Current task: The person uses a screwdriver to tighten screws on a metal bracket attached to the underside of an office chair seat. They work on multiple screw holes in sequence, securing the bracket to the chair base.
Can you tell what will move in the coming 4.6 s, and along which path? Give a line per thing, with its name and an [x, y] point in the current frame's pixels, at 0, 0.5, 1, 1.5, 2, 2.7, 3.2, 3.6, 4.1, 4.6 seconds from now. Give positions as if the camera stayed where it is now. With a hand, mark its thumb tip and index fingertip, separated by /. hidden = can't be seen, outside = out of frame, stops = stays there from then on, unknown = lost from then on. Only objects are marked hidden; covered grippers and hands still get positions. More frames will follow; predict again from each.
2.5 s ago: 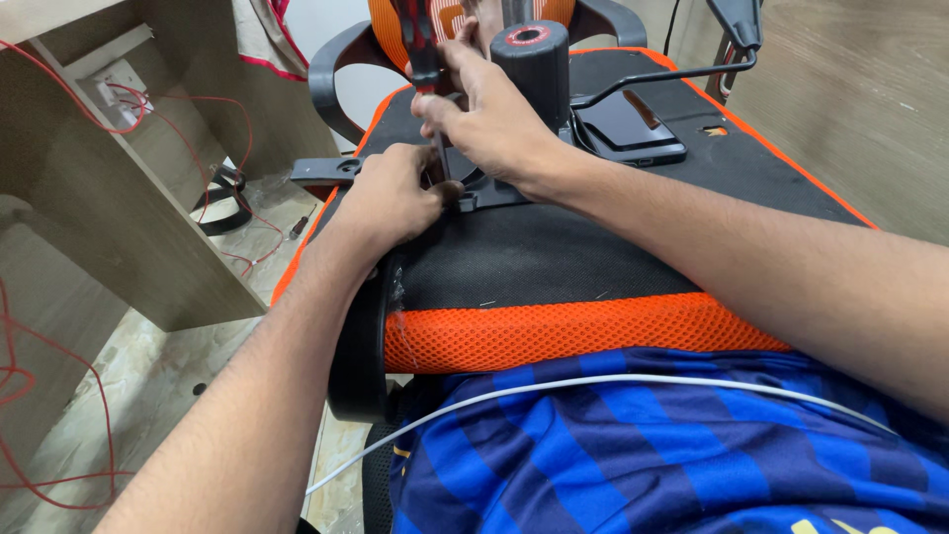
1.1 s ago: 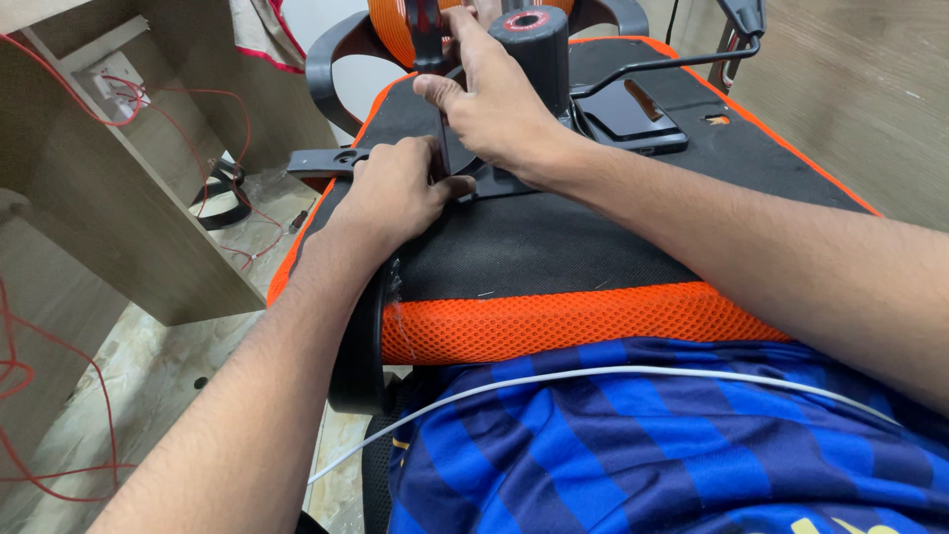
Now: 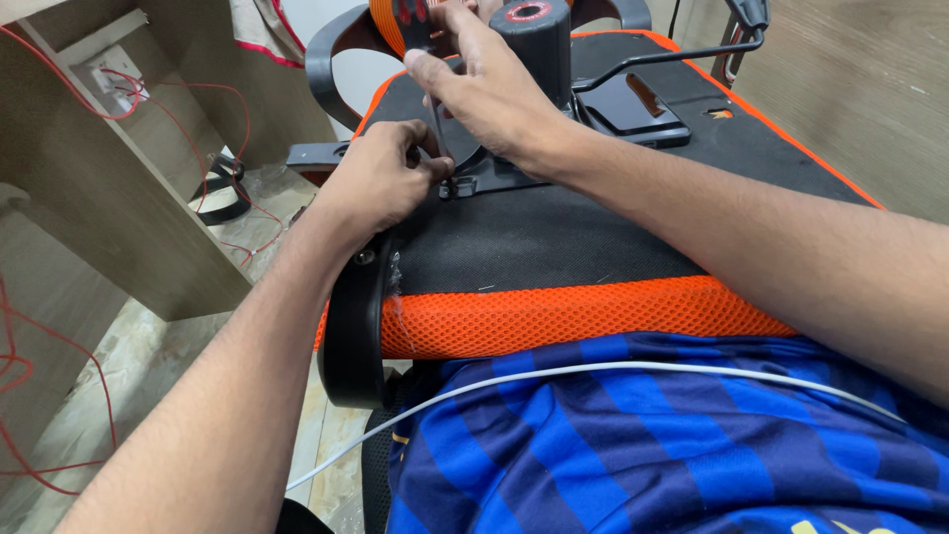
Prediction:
left hand: [453, 166]/[436, 170] [454, 159]/[444, 157] [453, 157]/[450, 152] [451, 156]/[450, 149] [453, 157]/[450, 151] [453, 158]/[444, 156] stops
right hand: [412, 66]/[413, 7] [414, 77]/[420, 5] [425, 84]/[419, 21] [421, 80]/[419, 28] [423, 87]/[416, 35] [411, 90]/[419, 12] [421, 87]/[420, 24] [438, 92]/[423, 17] [430, 94]/[424, 22] [426, 92]/[426, 20]

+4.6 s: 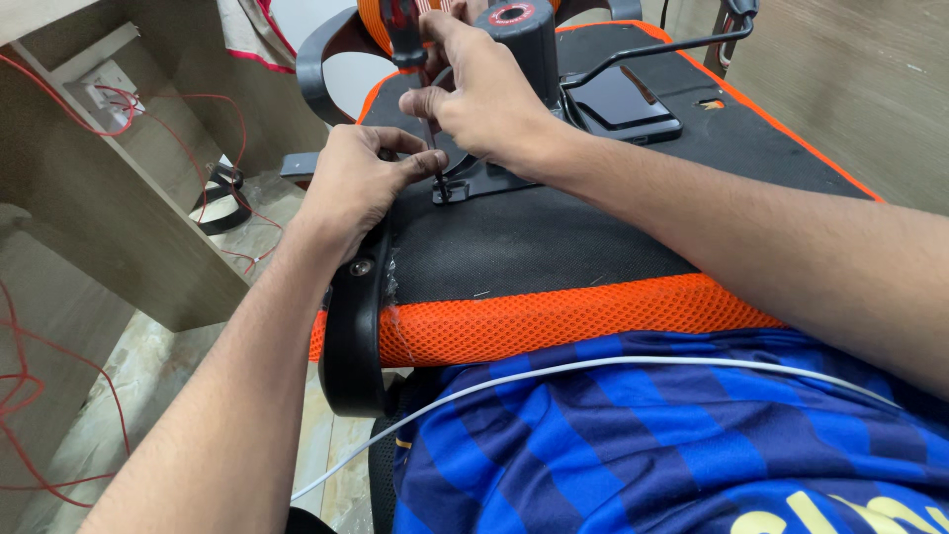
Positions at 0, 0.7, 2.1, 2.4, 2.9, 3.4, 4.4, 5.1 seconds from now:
red and black screwdriver: [412, 64] [411, 62] [396, 40] [407, 30] [383, 69] [406, 114] [410, 132] [414, 149]
black screw: [443, 194] [446, 195] [470, 219] stops
left hand: [443, 164]/[429, 160] [445, 192]/[441, 174] [478, 193]/[480, 180] [442, 168]/[453, 149] [434, 184]/[438, 153] [441, 197]/[406, 146] [438, 203]/[446, 162] [406, 201]/[414, 191]
right hand: [410, 96]/[406, 24] [412, 95]/[383, 28] [413, 71]/[388, 19] [416, 58]/[403, 40] [419, 108]/[404, 98] [426, 184]/[440, 159] [430, 188]/[448, 164] [416, 188]/[447, 166]

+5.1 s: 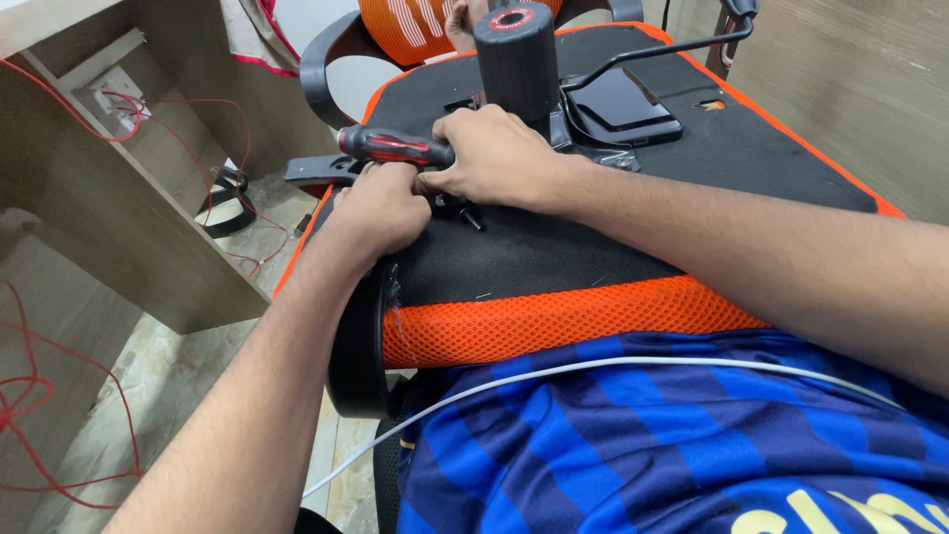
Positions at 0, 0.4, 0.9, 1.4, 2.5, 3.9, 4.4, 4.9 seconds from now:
left hand: [407, 201]/[415, 191] [401, 202]/[423, 172] [400, 196]/[424, 174] [408, 193]/[425, 166] [414, 186]/[423, 178] [421, 189]/[430, 175] [429, 196]/[429, 176] [428, 192]/[426, 178]
right hand: [417, 188]/[448, 166] [438, 188]/[447, 170] [435, 185]/[452, 169] [437, 192]/[445, 168] [438, 185]/[445, 163] [439, 187]/[440, 169] [440, 182]/[446, 168] [438, 178]/[443, 169]

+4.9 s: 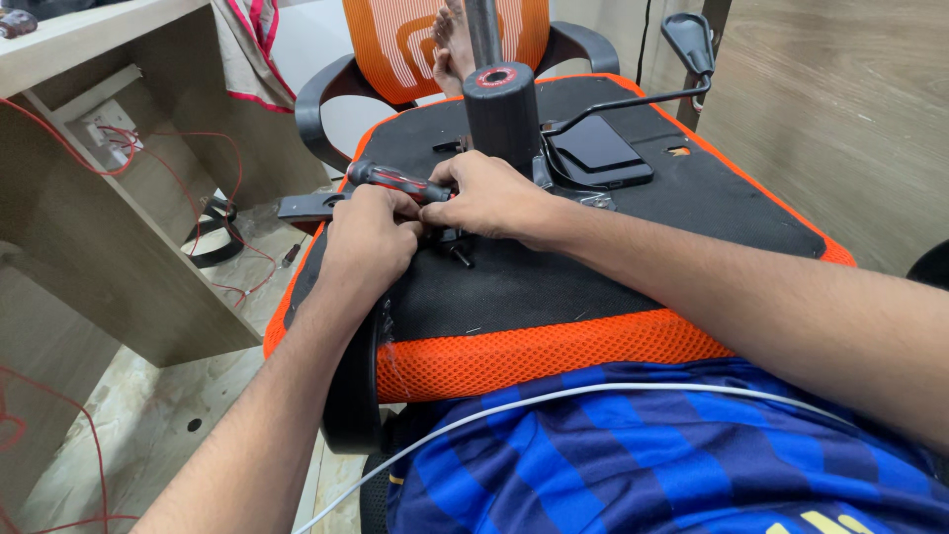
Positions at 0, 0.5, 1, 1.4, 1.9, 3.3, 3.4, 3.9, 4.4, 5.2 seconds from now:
red and black screwdriver: [418, 188] [419, 188] [416, 186] [416, 180] [416, 182] [412, 96] [411, 97] [411, 104] [409, 102] [399, 95]
left hand: [422, 230]/[420, 216] [421, 234]/[420, 222] [402, 228]/[413, 222] [398, 222]/[416, 213] [399, 222]/[416, 215] [405, 218]/[433, 194] [405, 221]/[434, 194] [436, 199]/[432, 194] [432, 199]/[432, 191] [437, 199]/[439, 191]
right hand: [431, 218]/[436, 209] [434, 234]/[433, 210] [431, 231]/[432, 207] [426, 231]/[429, 207] [428, 232]/[428, 204] [395, 112]/[400, 51] [394, 114]/[399, 50] [388, 119]/[399, 53] [392, 116]/[402, 56] [392, 128]/[398, 94]

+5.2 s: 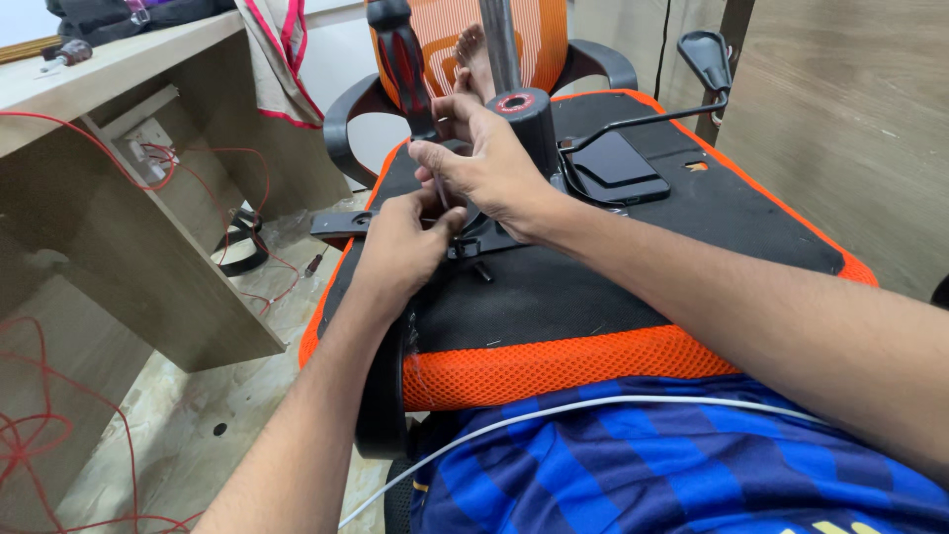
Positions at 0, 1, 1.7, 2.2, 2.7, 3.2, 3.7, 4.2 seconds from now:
right hand: [412, 148]/[417, 115] [414, 144]/[415, 137] [405, 149]/[417, 131] [407, 147]/[428, 126] [404, 151]/[425, 140] [413, 142]/[424, 134] [413, 143]/[417, 136] [418, 143]/[422, 124]

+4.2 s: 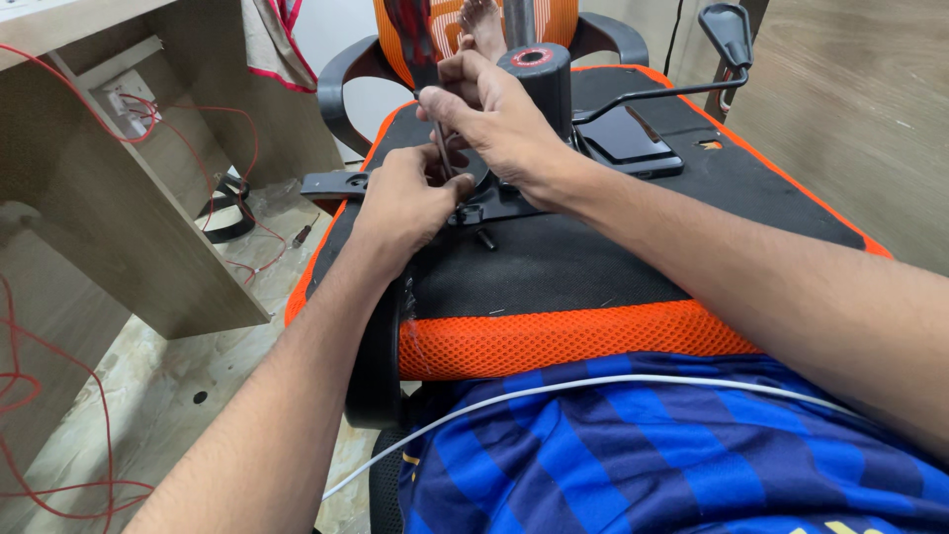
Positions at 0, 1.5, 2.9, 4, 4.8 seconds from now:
right hand: [425, 94]/[429, 75] [416, 106]/[407, 94] [412, 112]/[417, 81] [405, 113]/[428, 90] [421, 98]/[409, 95]

